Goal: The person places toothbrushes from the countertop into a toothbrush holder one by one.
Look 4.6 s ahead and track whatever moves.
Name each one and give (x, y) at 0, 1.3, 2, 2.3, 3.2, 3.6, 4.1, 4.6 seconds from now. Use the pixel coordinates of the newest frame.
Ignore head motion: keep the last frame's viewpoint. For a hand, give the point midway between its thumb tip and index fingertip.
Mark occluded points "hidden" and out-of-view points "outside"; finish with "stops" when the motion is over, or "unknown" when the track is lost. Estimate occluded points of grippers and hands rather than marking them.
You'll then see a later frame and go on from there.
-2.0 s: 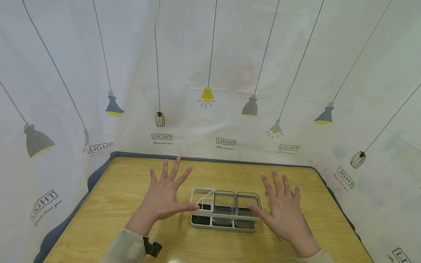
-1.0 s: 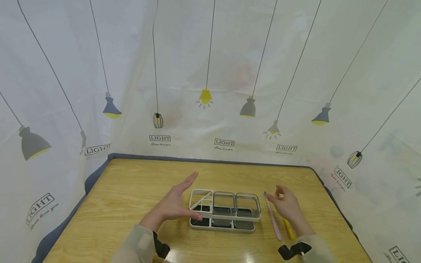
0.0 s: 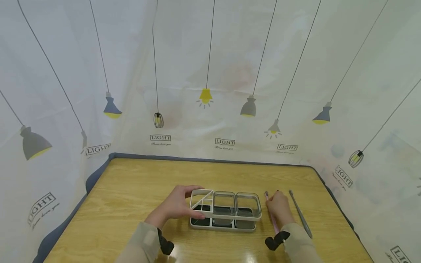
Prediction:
pink toothbrush: (272, 216) (261, 182) (217, 179) (209, 190) (205, 200) stops
right hand: (266, 199) (257, 164) (220, 166) (211, 178) (205, 191) (214, 187) (268, 184) (279, 202)

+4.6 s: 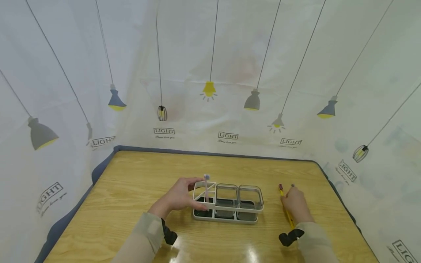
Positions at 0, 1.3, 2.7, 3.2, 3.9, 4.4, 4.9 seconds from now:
yellow toothbrush: (287, 208) (289, 187) (255, 165) (245, 165) (237, 167) (227, 169) (219, 174)
right hand: (281, 196) (282, 172) (253, 154) (244, 154) (236, 156) (227, 159) (219, 165)

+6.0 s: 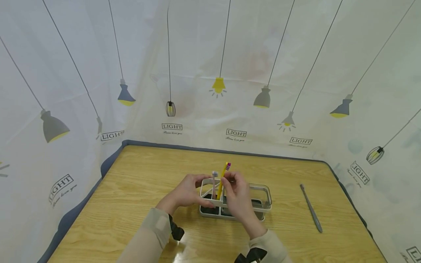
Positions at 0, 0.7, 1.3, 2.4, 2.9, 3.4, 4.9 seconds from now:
gray toothbrush: (311, 208) (311, 208) (311, 208) (311, 208) (312, 206) (313, 204) (299, 163)
right hand: (222, 176) (220, 182) (228, 181) (305, 179) (304, 190) (305, 190) (292, 147)

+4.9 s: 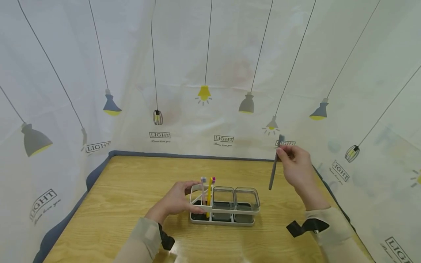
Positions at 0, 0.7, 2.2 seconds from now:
gray toothbrush: (276, 162) (238, 166) (209, 197)
right hand: (275, 148) (240, 154) (209, 189)

